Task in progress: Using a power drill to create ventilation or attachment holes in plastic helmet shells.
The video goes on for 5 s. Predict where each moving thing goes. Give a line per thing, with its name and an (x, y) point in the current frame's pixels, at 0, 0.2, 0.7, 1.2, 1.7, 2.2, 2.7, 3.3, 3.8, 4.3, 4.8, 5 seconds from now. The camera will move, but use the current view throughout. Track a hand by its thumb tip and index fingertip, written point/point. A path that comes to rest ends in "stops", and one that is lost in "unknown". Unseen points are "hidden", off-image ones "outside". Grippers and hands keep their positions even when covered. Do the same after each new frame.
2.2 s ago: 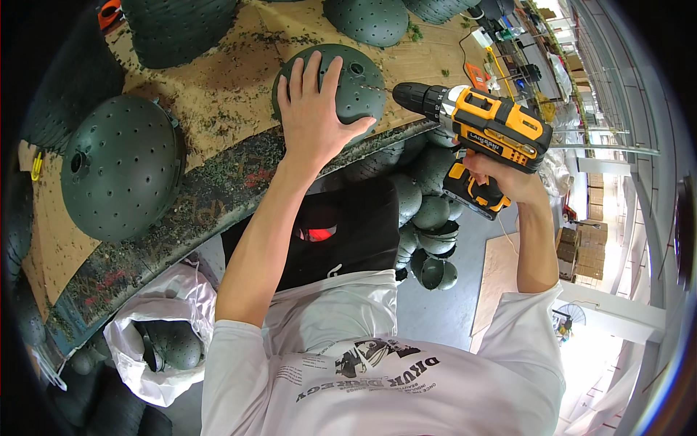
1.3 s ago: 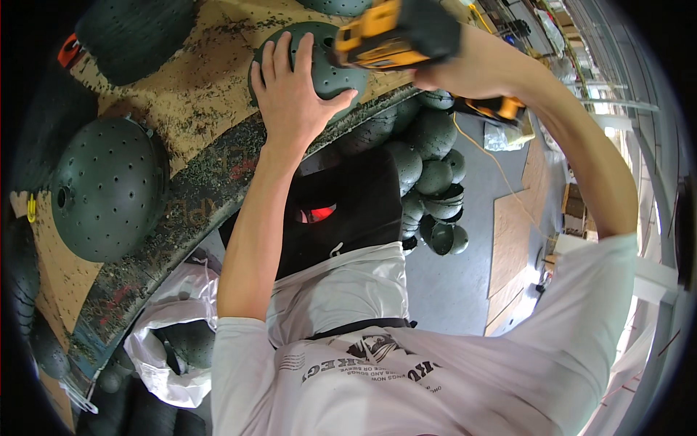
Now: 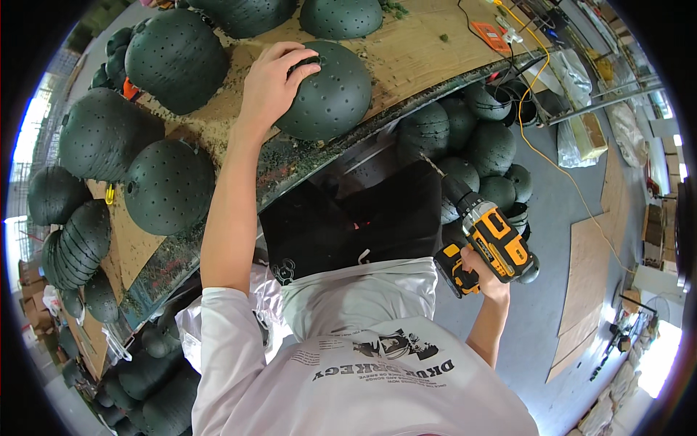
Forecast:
yellow and black cordless drill: (490, 238) (501, 220) (456, 86) (439, 67) (430, 47) (451, 84) (458, 220) (427, 234) (387, 211) (394, 207) (393, 213) (392, 214)
left hand: (315, 66)/(312, 54) (313, 77)/(309, 63) (341, 99)/(308, 58) (343, 97)/(309, 57) (343, 98)/(314, 59) (342, 98)/(306, 59) (306, 73)/(301, 63) (296, 55)/(287, 46) (303, 67)/(289, 58) (331, 64)/(303, 47) (330, 62)/(306, 50) (334, 61)/(309, 49)
right hand: (467, 253)/(469, 248) (474, 236)/(476, 231) (443, 129)/(448, 119) (428, 110)/(432, 95) (437, 93)/(424, 68) (447, 130)/(436, 94) (431, 239)/(434, 221) (406, 249)/(408, 240) (376, 227)/(380, 210) (378, 220)/(380, 202) (379, 222)/(388, 205) (376, 217)/(384, 196)

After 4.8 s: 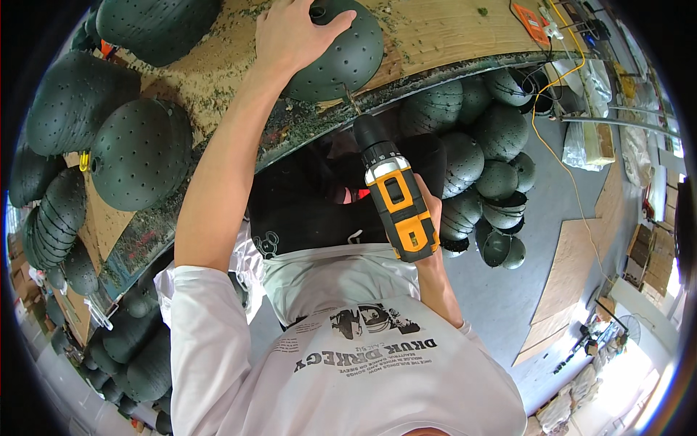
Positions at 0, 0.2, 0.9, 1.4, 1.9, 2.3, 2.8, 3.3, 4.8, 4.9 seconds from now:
yellow and black cordless drill: (397, 202) (396, 200) (385, 171) (328, 135) (373, 161) (386, 174) (366, 164) (404, 202) (412, 224) (413, 224)
dark green perforated plastic shell: (330, 50) (335, 51) (338, 44) (316, 44) (322, 45) (327, 46) (334, 46) (331, 49) (348, 32) (350, 33)
left hand: (350, 13)/outside (355, 14)/outside (352, 4)/outside (312, 7)/outside (337, 12)/outside (374, 24)/(366, 6) (351, 11)/outside (347, 8)/outside outside outside
right hand: (381, 209)/(393, 191) (377, 201)/(389, 178) (369, 190)/(383, 160) (329, 161)/(352, 137) (322, 137)/(337, 118) (329, 147)/(351, 125) (352, 181)/(373, 153) (380, 214)/(387, 193) (388, 230)/(393, 224) (389, 231)/(390, 223)

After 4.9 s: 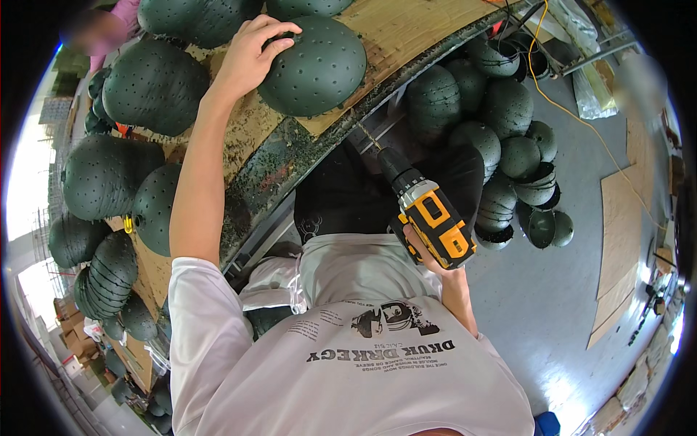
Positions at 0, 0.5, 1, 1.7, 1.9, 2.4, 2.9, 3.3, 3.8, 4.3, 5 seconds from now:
yellow and black cordless drill: (430, 218) (418, 193) (411, 193) (396, 199) (380, 166) (390, 188) (430, 230) (433, 231) (430, 227) (415, 210) (406, 193)
left hand: (289, 40)/(296, 31) (320, 37)/(312, 21) (327, 35)/(314, 26) (331, 36)/(317, 28) (330, 33)/(318, 26) (327, 35)/(315, 27) (307, 42)/(284, 33) (282, 30)/(267, 25) (277, 36)/(278, 24) (292, 46)/(292, 34) (323, 32)/(303, 26)
right hand: (410, 231)/(406, 223) (395, 207)/(398, 186) (390, 213)/(397, 193) (383, 202)/(395, 182) (375, 182)/(382, 163) (377, 203)/(389, 184) (407, 231)/(419, 220) (408, 234)/(418, 223) (404, 232)/(414, 220) (393, 223)/(400, 206) (386, 209)/(394, 192)

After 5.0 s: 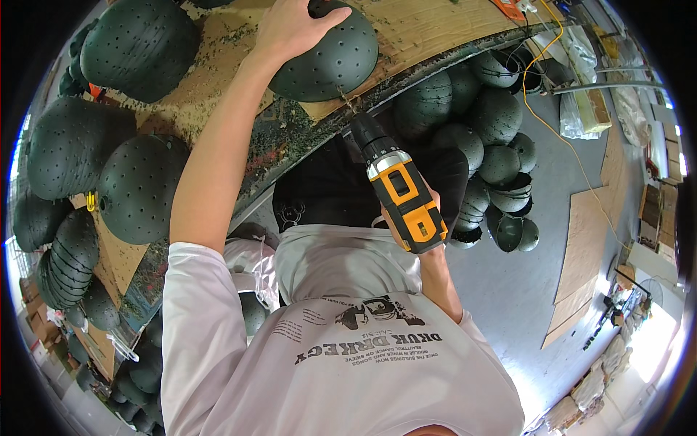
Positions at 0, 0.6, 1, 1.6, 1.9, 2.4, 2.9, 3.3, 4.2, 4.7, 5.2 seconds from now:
yellow and black cordless drill: (402, 194) (403, 196) (405, 198) (388, 175) (397, 196) (415, 220) (416, 222) (410, 221) (398, 194) (387, 197) (373, 185)
dark green perforated plastic shell: (323, 51) (324, 54) (321, 54) (327, 54) (327, 54) (323, 52) (326, 51) (315, 47) (309, 51) (316, 53) (317, 57)
left hand: (346, 9)/outside (344, 10)/outside (346, 13)/(322, 1) (348, 11)/(324, 2) (345, 11)/(323, 2) (312, 7)/outside (308, 3)/outside (297, 9)/(293, 2) (317, 7)/outside (340, 12)/(328, 2) (341, 15)/(330, 6)
right hand: (380, 207)/(389, 191) (379, 204)/(389, 188) (382, 196)/(393, 185) (371, 186)/(378, 167) (376, 204)/(387, 184) (391, 229)/(401, 212) (392, 234)/(402, 213) (387, 229)/(398, 208) (377, 211)/(384, 194) (368, 204)/(378, 181) (363, 192)/(380, 170)

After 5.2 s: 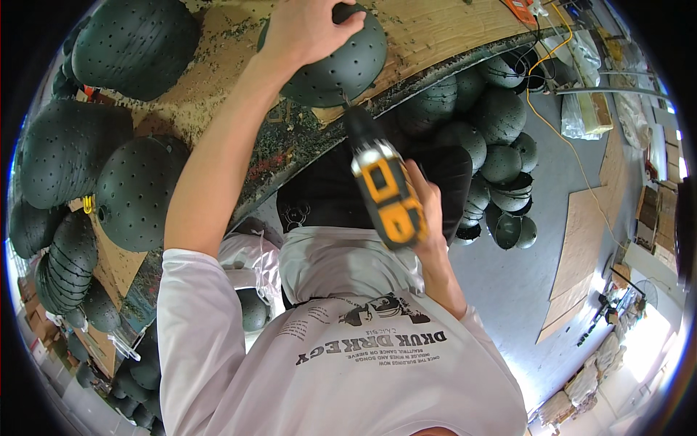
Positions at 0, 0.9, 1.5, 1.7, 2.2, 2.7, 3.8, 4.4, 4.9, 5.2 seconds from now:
yellow and black cordless drill: (383, 190) (407, 220) (414, 224) (414, 224) (413, 224) (412, 224) (426, 10) (437, 18) stops
dark green perforated plastic shell: (328, 54) (323, 47) (335, 38) (332, 37) (325, 41) (320, 46) (232, 74) outside outside outside
left hand: (355, 12)/(343, 2) outside outside outside outside outside (190, 42)/(191, 26) outside outside outside
right hand: (373, 196)/(390, 174) (388, 227)/(402, 207) (396, 236)/(408, 209) (395, 236)/(408, 210) (392, 234)/(404, 208) (390, 231)/(401, 209) (395, 21)/(405, 8) (403, 27)/(412, 13) (399, 30)/(410, 18) (401, 32)/(413, 19)

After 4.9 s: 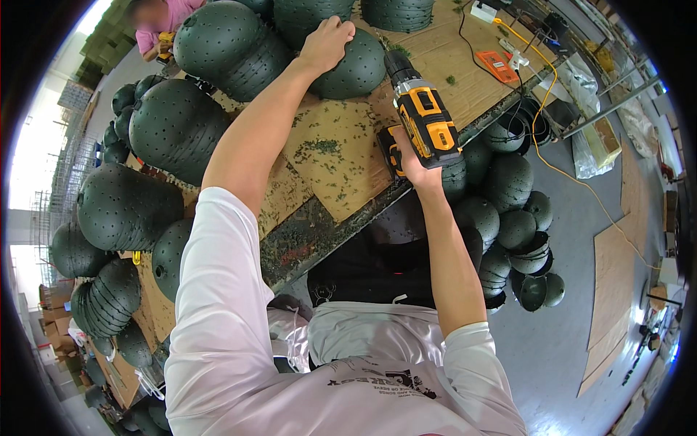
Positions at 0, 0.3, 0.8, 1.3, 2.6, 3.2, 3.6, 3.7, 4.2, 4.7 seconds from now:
yellow and black cordless drill: (421, 118) (424, 118) (425, 119) (432, 118) (503, 267) (432, 288) (406, 290) (407, 289) (406, 290) (401, 298)
dark green perforated plastic shell: (346, 63) (350, 69) (347, 68) (346, 67) (343, 88) (343, 88) (343, 88) (343, 88) hidden hidden
dark green perforated plastic shell: (171, 258) (171, 258) (171, 258) (171, 258) (309, 182) (328, 169) (332, 168) (334, 166) (333, 169) (335, 173)
left hand: (347, 36)/(350, 32) (343, 45)/(351, 36) (340, 37)/(346, 31) (337, 36)/(335, 26) (280, 152)/(267, 148) (323, 133)/(301, 128) (327, 136)/(307, 121) (328, 137)/(310, 119) (326, 137)/(321, 115) (328, 137)/(323, 118)
right hand: (392, 133)/(400, 118) (395, 134)/(403, 120) (396, 134)/(403, 121) (403, 130)/(407, 122) (473, 264)/(482, 241) (410, 294)/(416, 284) (395, 298)/(399, 283) (395, 297)/(399, 283) (392, 293)/(399, 282) (390, 292)/(401, 284)

